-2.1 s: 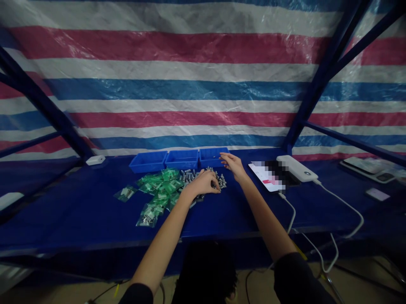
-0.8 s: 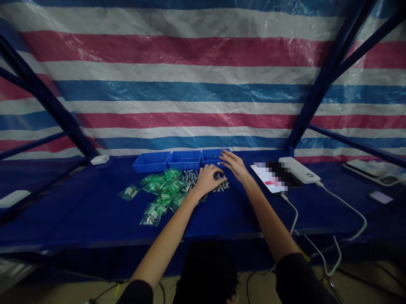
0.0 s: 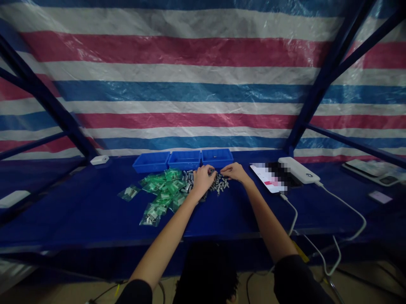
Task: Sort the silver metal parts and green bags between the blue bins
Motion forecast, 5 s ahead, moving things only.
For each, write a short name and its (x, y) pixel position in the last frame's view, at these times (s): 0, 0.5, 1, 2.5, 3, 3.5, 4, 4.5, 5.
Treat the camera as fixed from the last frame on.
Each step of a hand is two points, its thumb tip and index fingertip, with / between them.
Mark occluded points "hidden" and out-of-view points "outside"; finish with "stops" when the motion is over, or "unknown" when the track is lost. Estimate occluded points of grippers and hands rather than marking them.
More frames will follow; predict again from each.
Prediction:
small silver screw: (221, 172) (215, 163) hidden hidden hidden hidden hidden hidden hidden
small silver screw: hidden hidden hidden hidden (218, 173) (218, 164) (214, 163) (217, 158) hidden
left hand: (216, 172)/(215, 170) (214, 164)/(215, 164) (215, 172)/(215, 169) (213, 169)/(214, 167) (213, 169)/(214, 167) (218, 167)/(217, 167) (213, 163)/(214, 163) (211, 163)/(212, 164) (210, 167)/(211, 165)
right hand: (220, 173)/(220, 171) (216, 164)/(214, 163) (220, 157)/(217, 152) (221, 157)/(219, 152) (219, 175)/(218, 174) (219, 161)/(217, 159) (215, 165)/(212, 161) (218, 159)/(216, 157) (218, 176)/(217, 174)

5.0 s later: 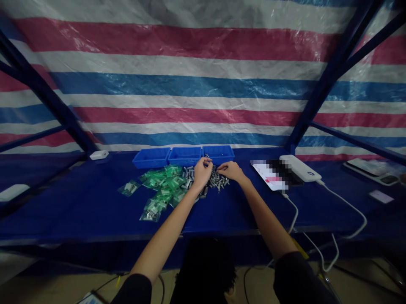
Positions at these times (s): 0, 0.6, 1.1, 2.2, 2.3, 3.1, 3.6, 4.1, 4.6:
small silver screw: (218, 170) (217, 171) (217, 159) hidden hidden hidden hidden hidden hidden
small silver screw: hidden hidden hidden hidden hidden hidden (216, 171) (215, 157) (214, 157)
left hand: (210, 164)/(212, 162) (210, 164)/(212, 162) (217, 160)/(217, 159) (204, 159)/(204, 157) (203, 159)/(203, 156) (204, 160)/(205, 157) (206, 160)/(206, 157) (213, 157)/(213, 165) (213, 158)/(215, 164)
right hand: (218, 172)/(217, 171) (218, 172)/(218, 171) (219, 158)/(218, 154) (215, 167)/(214, 156) (216, 180)/(211, 163) (216, 177)/(213, 174) (217, 172)/(213, 170) (216, 160)/(216, 156) (215, 160)/(214, 157)

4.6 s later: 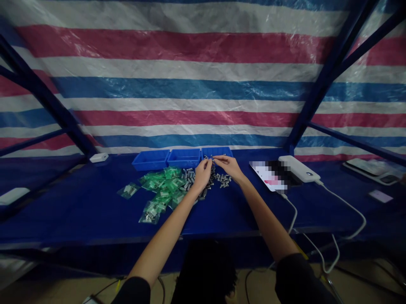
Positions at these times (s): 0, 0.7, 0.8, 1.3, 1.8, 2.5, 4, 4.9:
handful of small dark metal parts: (206, 165) (203, 164) (203, 164) (204, 164) (206, 166) (206, 166) (220, 180) (208, 167)
small silver screw: hidden hidden hidden (218, 174) (215, 159) (212, 161) hidden hidden
small silver screw: hidden hidden hidden hidden hidden hidden (225, 174) (215, 163)
left hand: (211, 160)/(214, 166) (206, 162)/(209, 162) (206, 162)/(209, 162) (206, 163)/(209, 162) (213, 160)/(213, 168) (211, 161)/(209, 171) (226, 185)/(225, 182) (214, 164)/(213, 167)
right hand: (214, 161)/(213, 158) (216, 169)/(217, 166) (217, 174)/(219, 170) (219, 176)/(218, 174) (216, 160)/(215, 159) (213, 164)/(212, 161) (223, 174)/(225, 175) (216, 166)/(216, 163)

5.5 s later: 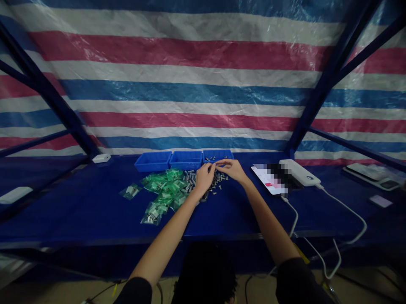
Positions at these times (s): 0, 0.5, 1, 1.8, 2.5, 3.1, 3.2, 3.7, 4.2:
small silver screw: (215, 165) (215, 163) (223, 163) hidden hidden hidden hidden hidden hidden
right hand: (216, 168)/(216, 164) (216, 165)/(214, 164) (222, 163)/(222, 164) (217, 190)/(212, 172) (214, 191)/(211, 175) (216, 184)/(213, 177) (217, 184)/(212, 177) (217, 180)/(214, 177) (219, 179)/(219, 173)

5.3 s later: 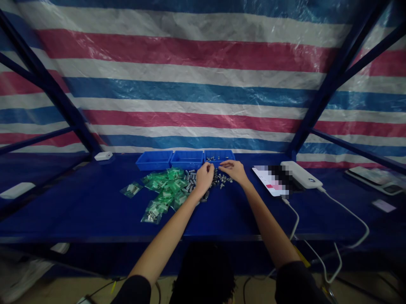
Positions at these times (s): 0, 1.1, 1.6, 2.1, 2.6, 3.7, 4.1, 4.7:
right hand: (219, 168)/(220, 166) (217, 166)/(216, 163) (217, 163)/(215, 167) (222, 161)/(221, 155) (228, 171)/(232, 175) (223, 179)/(221, 175) (223, 177)/(221, 174) (222, 175)/(221, 173)

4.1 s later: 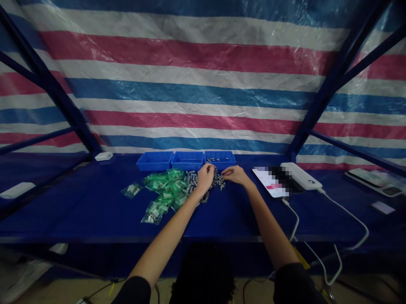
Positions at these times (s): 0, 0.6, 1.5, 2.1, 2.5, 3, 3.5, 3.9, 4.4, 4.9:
small silver screw: hidden (221, 174) (222, 175) (220, 164) (219, 162) (218, 164) hidden hidden hidden hidden
right hand: (223, 178)/(221, 175) (222, 176)/(221, 174) (224, 179)/(222, 177) (221, 165)/(220, 164) (220, 165)/(218, 163) (219, 165)/(216, 164) (220, 167)/(220, 167) (220, 172)/(219, 166) (223, 174)/(221, 171) (224, 175)/(221, 173)

